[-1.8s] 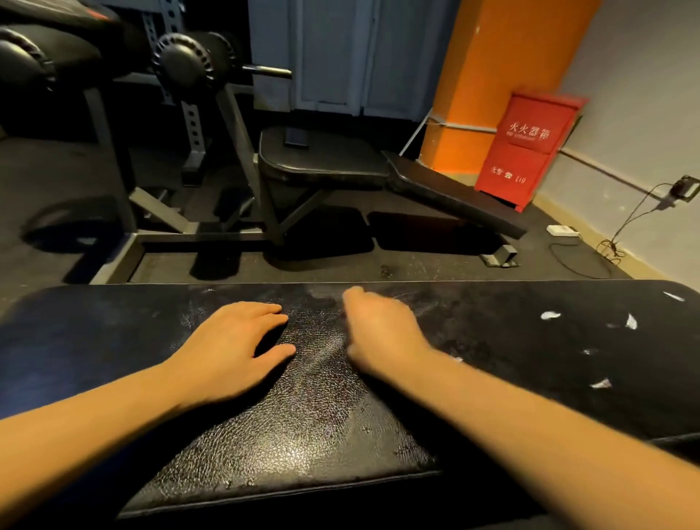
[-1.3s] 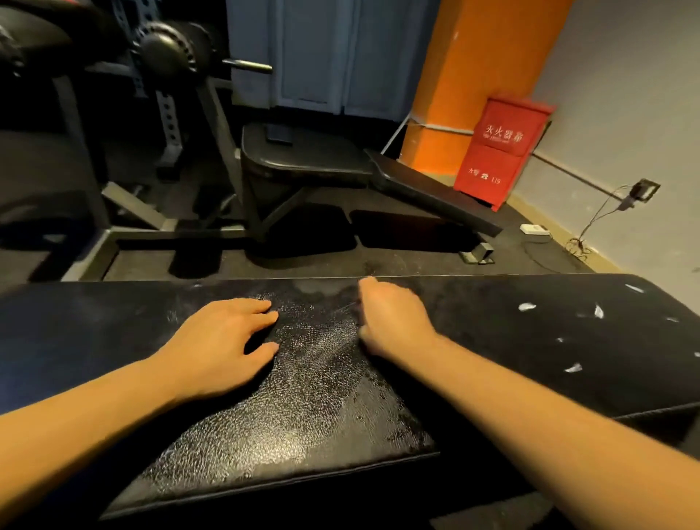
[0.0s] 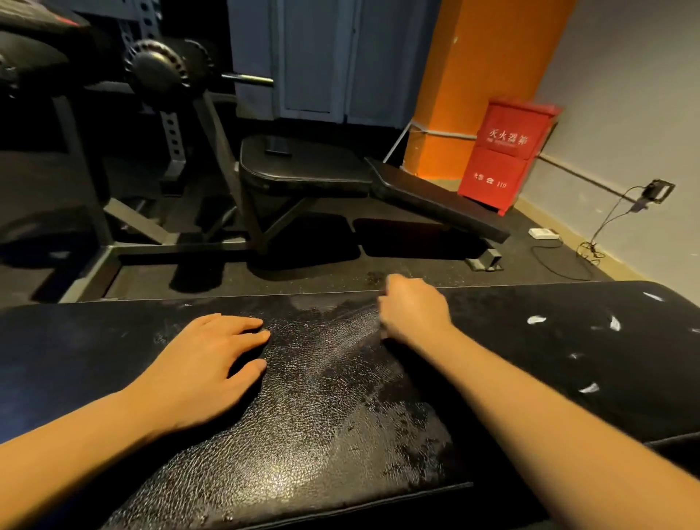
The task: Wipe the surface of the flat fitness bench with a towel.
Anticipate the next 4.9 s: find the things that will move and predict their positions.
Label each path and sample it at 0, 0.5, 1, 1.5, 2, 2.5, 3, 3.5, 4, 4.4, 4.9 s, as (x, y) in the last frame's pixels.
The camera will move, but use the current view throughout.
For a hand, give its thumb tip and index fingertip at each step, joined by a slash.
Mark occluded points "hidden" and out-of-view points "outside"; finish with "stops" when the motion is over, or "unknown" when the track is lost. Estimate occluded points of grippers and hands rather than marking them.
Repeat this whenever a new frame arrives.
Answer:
small reddish-brown towel: (383, 328) (353, 343) (329, 358) (285, 352) (330, 336) (370, 322) (405, 309) (289, 329) (120, 317) (388, 316) (304, 321)
left hand: (265, 359)/(272, 330) (261, 358)/(273, 328) (259, 361)/(272, 326) (253, 361)/(256, 340) (248, 352)/(247, 344) (236, 362)/(235, 340) (235, 368)/(228, 332) (214, 360)/(193, 347) (102, 367)/(84, 379) (171, 372)/(156, 353) (216, 371)/(201, 341)
right hand: (386, 307)/(394, 302) (357, 322)/(366, 307) (324, 330)/(335, 314) (279, 336)/(288, 319) (322, 305)/(327, 294) (417, 301)/(420, 294) (412, 300)/(419, 292) (291, 314)/(301, 305) (129, 313)/(141, 297) (390, 297)/(405, 292) (304, 303)/(314, 295)

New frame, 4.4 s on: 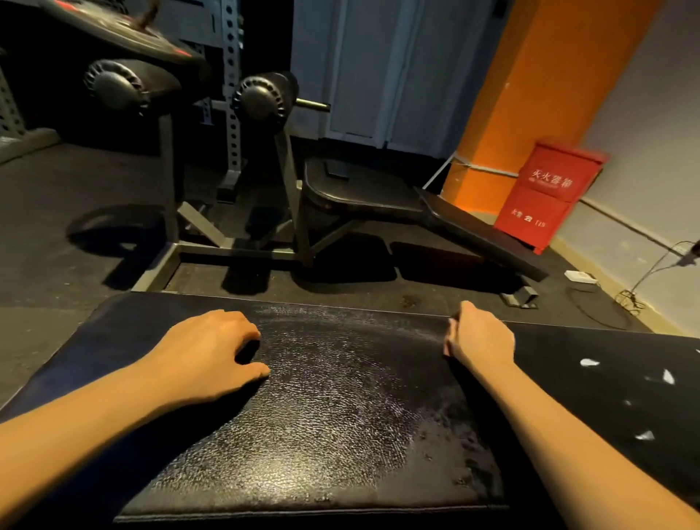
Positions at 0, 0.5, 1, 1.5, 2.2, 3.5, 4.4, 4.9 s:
small reddish-brown towel: (448, 341) (373, 335) hidden hidden (256, 299) (340, 343) (394, 373) (398, 369)
left hand: (276, 365)/(256, 347) (311, 369)/(289, 341) (289, 368)/(260, 343) (226, 363)/(207, 307) (223, 362)/(205, 296) (324, 370)/(308, 314) (382, 379)/(390, 358) (395, 362)/(400, 352)
right hand: (453, 324)/(466, 321) (376, 320)/(384, 313) (303, 310)/(314, 304) (375, 310)/(378, 303) (246, 322)/(272, 304) (361, 367)/(334, 345) (404, 369)/(405, 378) (410, 317)/(387, 353)

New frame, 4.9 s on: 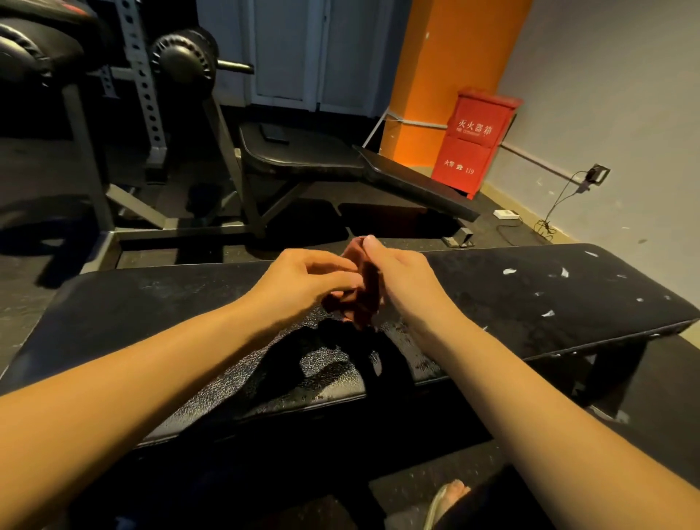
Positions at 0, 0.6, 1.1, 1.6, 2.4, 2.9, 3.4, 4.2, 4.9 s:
small reddish-brown towel: (361, 284) (436, 321) (449, 350) (468, 327) (471, 353) (489, 332) (447, 299) (424, 261) (421, 278)
left hand: (357, 279)/(360, 271) (340, 334)/(340, 319) (323, 315)/(323, 296) (344, 325)/(337, 298) (409, 309)/(397, 289) (410, 308)/(394, 291) (409, 309)/(394, 292) (410, 303)/(399, 285) (391, 294)/(391, 277)
right hand: (365, 241)/(350, 274) (435, 320)/(447, 322) (454, 317)/(466, 316) (470, 307)/(481, 303) (470, 341)/(480, 319) (483, 315)/(494, 308) (438, 283)/(443, 283) (422, 255)/(429, 252) (419, 274)/(423, 272)

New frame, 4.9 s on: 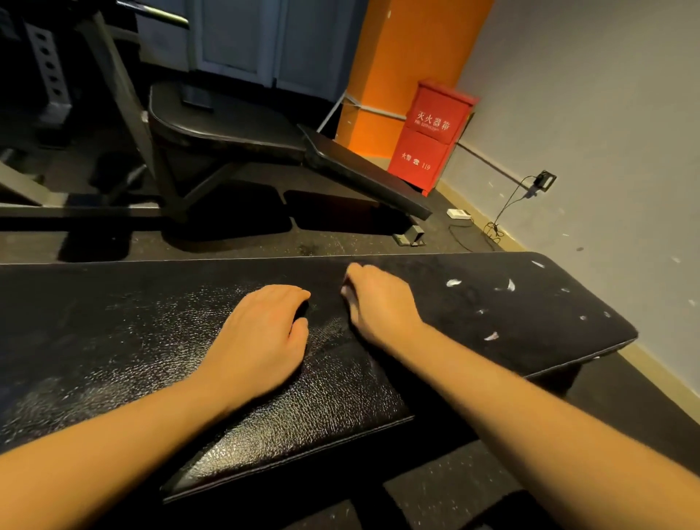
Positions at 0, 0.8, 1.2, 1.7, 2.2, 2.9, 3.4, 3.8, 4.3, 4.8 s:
small reddish-brown towel: (348, 291) (413, 306) (381, 323) (416, 317) (412, 294) (346, 343) (334, 322) (310, 316) (326, 298) (376, 263)
left hand: (302, 314)/(307, 290) (301, 309)/(304, 295) (300, 310)/(303, 292) (306, 312)/(306, 295) (308, 313)/(307, 293) (287, 349)/(284, 310) (291, 357)/(280, 321) stops
right hand: (346, 286)/(352, 284) (407, 300)/(417, 299) (375, 323)/(382, 322) (411, 317)/(421, 317) (410, 286)/(420, 287) (340, 348)/(347, 347) (320, 317)/(324, 313) (298, 313)/(303, 311) (317, 284)/(322, 280) (380, 274)/(386, 268)

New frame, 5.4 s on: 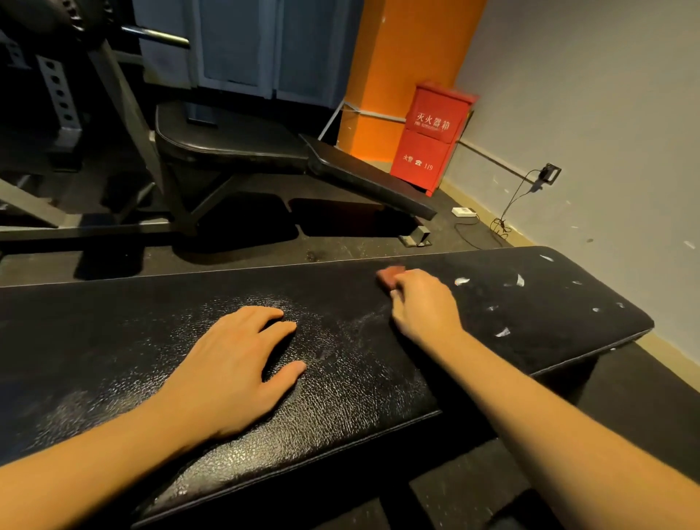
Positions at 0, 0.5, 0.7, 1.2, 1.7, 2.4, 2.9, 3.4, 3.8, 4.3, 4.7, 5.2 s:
small reddish-brown towel: (390, 278) (365, 358) (442, 335) (435, 365) (417, 381) (531, 327) (539, 308) (521, 305) (518, 314) (461, 327) (438, 298) (460, 264)
left hand: (305, 362)/(295, 325) (302, 362)/(294, 321) (303, 364)/(293, 321) (304, 364)/(292, 323) (384, 352)/(374, 328) (426, 333)/(408, 312) (429, 330)/(408, 310) (426, 330)/(409, 313) (430, 329)/(409, 312) (429, 328)/(409, 314) (429, 330)/(409, 316) (425, 324)/(401, 302)
right hand: (397, 291)/(393, 289) (386, 389)/(376, 372) (449, 351)/(453, 353) (436, 379)/(442, 376) (399, 385)/(432, 376) (541, 328)/(536, 323) (546, 319)/(543, 309) (525, 315)/(526, 307) (520, 299)/(528, 309) (465, 323)/(468, 319) (447, 308)/(447, 295) (466, 272)/(469, 266)

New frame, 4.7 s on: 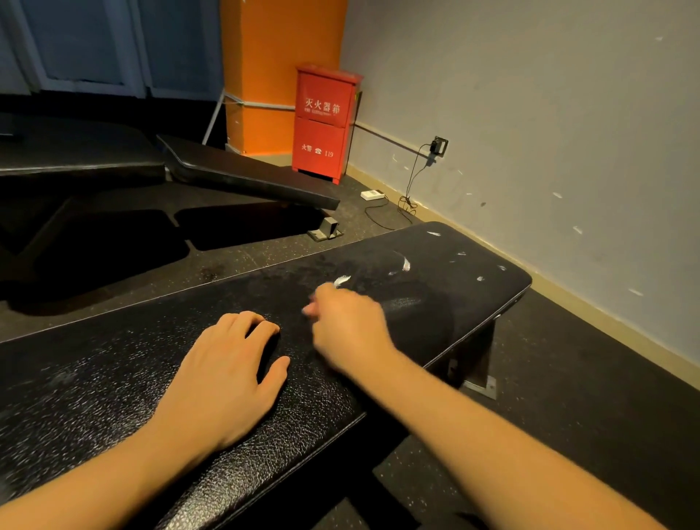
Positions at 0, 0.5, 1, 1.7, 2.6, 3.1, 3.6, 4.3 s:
small reddish-brown towel: (311, 308) (338, 261) (351, 259) (319, 294) (328, 296) (374, 300) (349, 318) (388, 302)
left hand: (288, 357)/(274, 341) (283, 352)/(266, 325) (284, 352)/(266, 320) (282, 352)/(267, 320) (282, 352)/(269, 321) (282, 354)/(269, 322) (283, 353)/(272, 317) (283, 355)/(269, 325)
right hand: (321, 318)/(321, 303) (345, 269)/(349, 261) (358, 267)/(357, 259) (332, 296)/(331, 288) (331, 292)/(338, 296) (374, 295)/(382, 302) (351, 317)/(360, 316) (387, 302)/(394, 303)

